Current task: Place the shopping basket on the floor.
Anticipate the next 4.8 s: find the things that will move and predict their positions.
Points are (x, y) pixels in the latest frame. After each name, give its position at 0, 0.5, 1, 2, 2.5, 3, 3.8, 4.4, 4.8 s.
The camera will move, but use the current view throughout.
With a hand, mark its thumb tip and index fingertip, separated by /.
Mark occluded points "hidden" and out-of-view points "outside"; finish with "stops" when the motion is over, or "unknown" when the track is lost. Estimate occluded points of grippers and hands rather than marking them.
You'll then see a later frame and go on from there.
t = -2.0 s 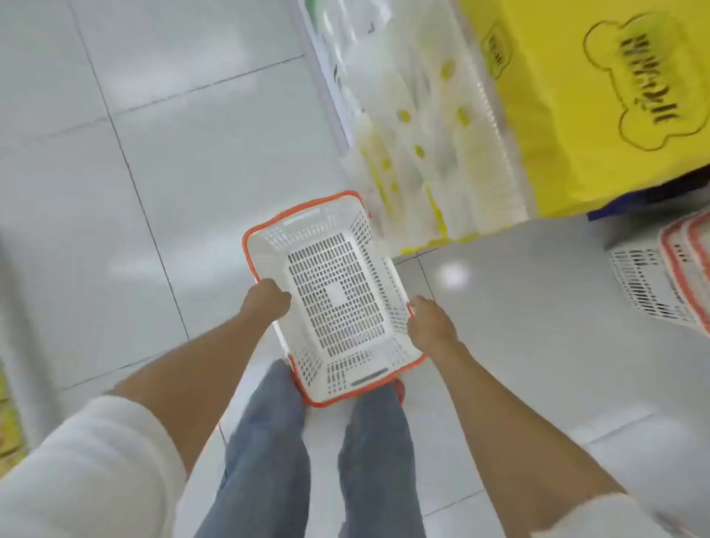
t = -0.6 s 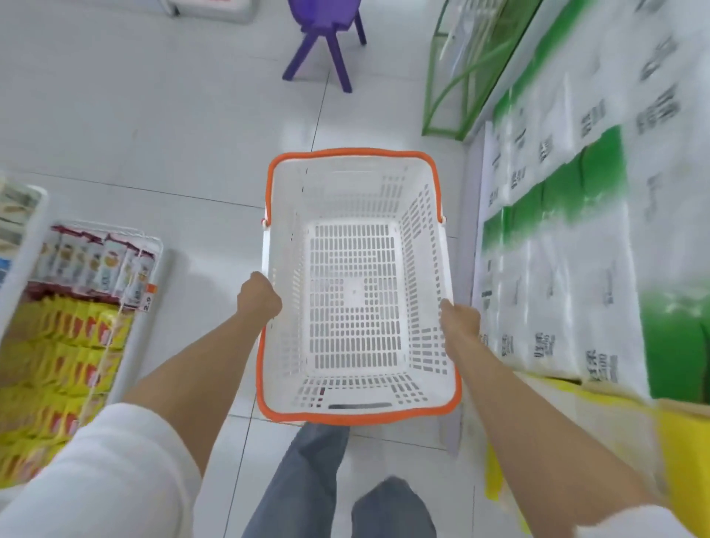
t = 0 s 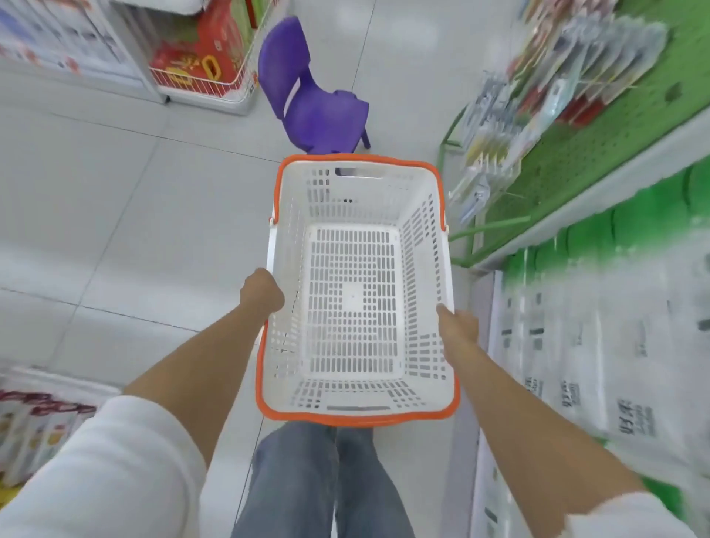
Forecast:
white shopping basket with orange handles: (355, 292) (375, 51) outside (404, 16) (400, 17) (396, 12) (422, 7) stops
left hand: (265, 299)/(263, 288) (301, 118)/(295, 113) (349, 18)/(342, 16) (356, 69)/(351, 68) (359, 75)/(348, 73) (369, 80)/(350, 77) (385, 51)/(384, 53) (431, 55)/(430, 57) (452, 41)/(450, 45)
right hand: (441, 308)/(437, 318) (446, 135)/(439, 147) (476, 36)/(473, 52) (434, 69)/(434, 63) (429, 76)/(440, 74) (426, 74)/(443, 64) (436, 54)/(435, 54) (455, 71)/(455, 71) (469, 69)/(469, 67)

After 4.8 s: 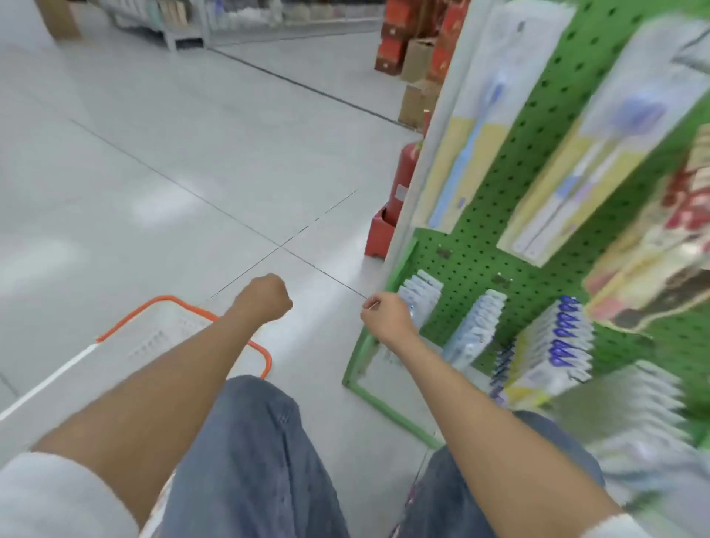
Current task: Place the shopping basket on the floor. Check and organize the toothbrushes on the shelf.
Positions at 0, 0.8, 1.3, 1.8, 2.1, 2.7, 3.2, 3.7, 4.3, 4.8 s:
packaged blue toothbrush: (472, 139) (479, 135) (471, 137) (413, 258) (418, 306) (417, 325) (391, 296) (384, 297) (391, 301) (404, 337)
left hand: (278, 305)/(276, 309) (460, 81)/(463, 85) (438, 73)/(449, 81) (406, 196)/(410, 205) (424, 268)/(424, 269) (421, 279)/(425, 279) (369, 250)/(375, 245) (378, 240)/(374, 250) (384, 272)/(400, 253) (414, 303)/(436, 292)
right hand: (367, 314)/(360, 312) (489, 134)/(517, 98) (509, 109)/(523, 75) (450, 191)/(455, 180) (442, 250)/(441, 254) (446, 274)/(430, 279) (407, 346)/(396, 343) (408, 365)/(390, 314) (395, 350)/(401, 350) (465, 281)/(454, 297)

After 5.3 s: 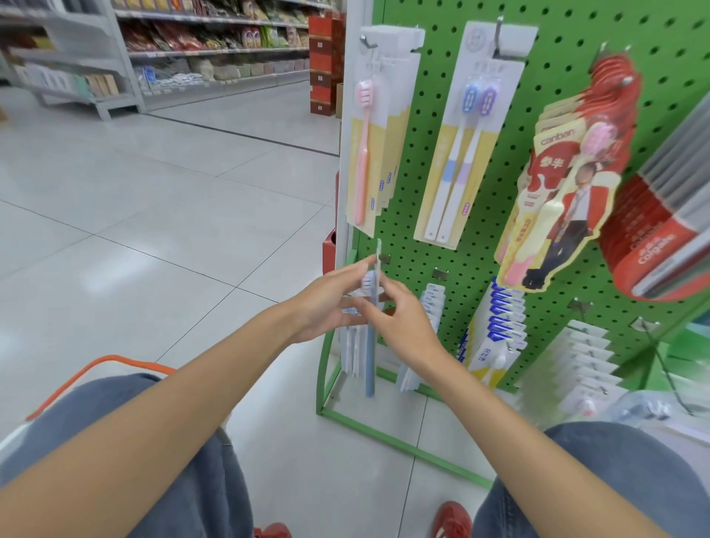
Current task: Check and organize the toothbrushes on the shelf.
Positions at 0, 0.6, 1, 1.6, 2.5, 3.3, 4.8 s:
packaged blue toothbrush: (372, 319) (348, 200) (329, 137) (362, 130) (342, 137) (357, 133) (358, 149)
packaged pink toothbrush: (363, 139) (363, 139) (367, 150) (368, 164) (368, 182) (296, 226) (349, 302)
left hand: (368, 270)/(382, 260) (321, 140)/(328, 131) (296, 75)/(307, 58) (346, 90)/(365, 75) (356, 43)/(358, 36) (284, 135)/(289, 131) (322, 255)/(323, 250)
right hand: (359, 295)/(359, 274) (364, 159)/(355, 146) (383, 96)/(383, 71) (407, 30)/outside (401, 49)/(384, 45) (364, 121)/(347, 115) (377, 362)/(358, 356)

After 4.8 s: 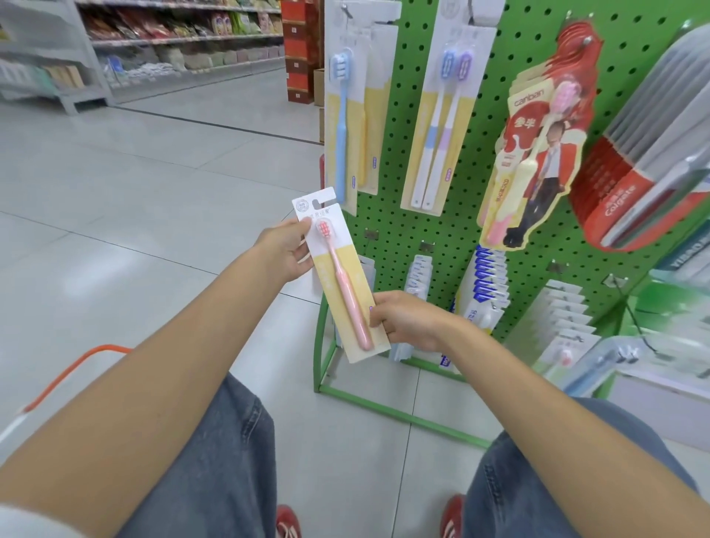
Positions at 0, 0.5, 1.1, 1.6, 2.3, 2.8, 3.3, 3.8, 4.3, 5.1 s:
packaged blue toothbrush: (342, 116) (342, 116) (342, 116) (342, 116) (342, 116) (342, 116) (348, 103) (340, 110) stops
packaged pink toothbrush: (341, 276) (338, 278) (335, 288) (359, 312) (375, 308) (360, 269) (280, 85) outside (304, 1) (355, 52)
left hand: (314, 227)/(314, 222) (318, 197)/(321, 228) (321, 251)/(330, 233) (359, 275)/(378, 262) (373, 260)/(378, 245) (354, 215)/(363, 208) (265, 56)/(284, 45) (279, 3)/outside (312, 23)/(330, 9) (344, 10)/(351, 9)
right hand: (371, 325)/(353, 322) (365, 341)/(340, 312) (352, 357)/(350, 348) (382, 263)/(384, 285) (351, 279)/(366, 243) (377, 248)/(361, 237) (386, 37)/outside (385, 4)/(355, 13) outside outside/(381, 1)

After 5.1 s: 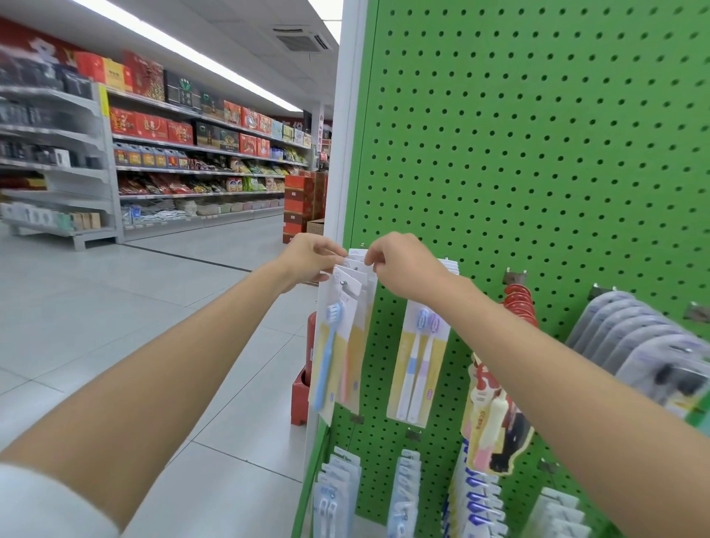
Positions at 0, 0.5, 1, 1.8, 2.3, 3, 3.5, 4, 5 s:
packaged yellow toothbrush: hidden (312, 348) (290, 347) (331, 493) (358, 534) (358, 537) (370, 515) outside outside
left hand: (339, 261)/(344, 260) (331, 261)/(334, 259) (292, 276)/(295, 276) (324, 372)/(327, 370) (354, 430)/(359, 432) (341, 428)/(342, 430) (370, 483)/(361, 435) (388, 503)/(400, 469) (386, 482)/(401, 469)
right hand: (389, 263)/(368, 263) (374, 270)/(365, 277) (382, 272)/(361, 267) (325, 376)/(352, 365) (373, 432)/(367, 448) outside outside/(378, 505) (410, 490)/(400, 488) (426, 478)/(416, 471)

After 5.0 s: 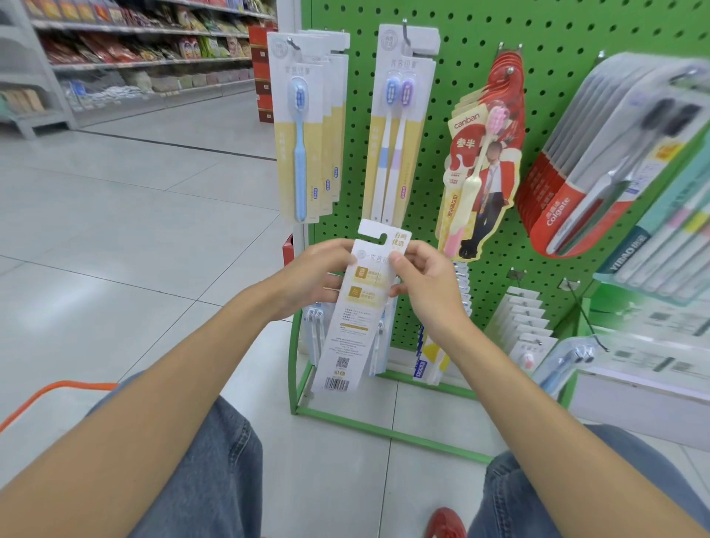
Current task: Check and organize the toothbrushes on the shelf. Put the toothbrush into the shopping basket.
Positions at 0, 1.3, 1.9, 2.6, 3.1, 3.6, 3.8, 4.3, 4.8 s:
packaged yellow toothbrush: (359, 306) (221, 330) (88, 529) outside hidden hidden hidden hidden hidden
packaged purple toothbrush: hidden hidden hidden hidden hidden hidden hidden (277, 156) (248, 121)
left hand: (356, 261)/(371, 253) (205, 312)/(169, 325) outside (87, 496)/(74, 498) (222, 260)/(232, 265) (240, 42)/(247, 40) (283, 27)/(290, 25) (301, 41)/(303, 43) (228, 25)/(235, 31)
right hand: (395, 257)/(386, 252) (302, 318)/(288, 319) (139, 458)/(144, 456) (180, 390)/(180, 395) (315, 245)/(307, 252) (336, 27)/(308, 21) (351, 10)/(334, 21) (335, 43)/(326, 62) (350, 19)/(324, 23)

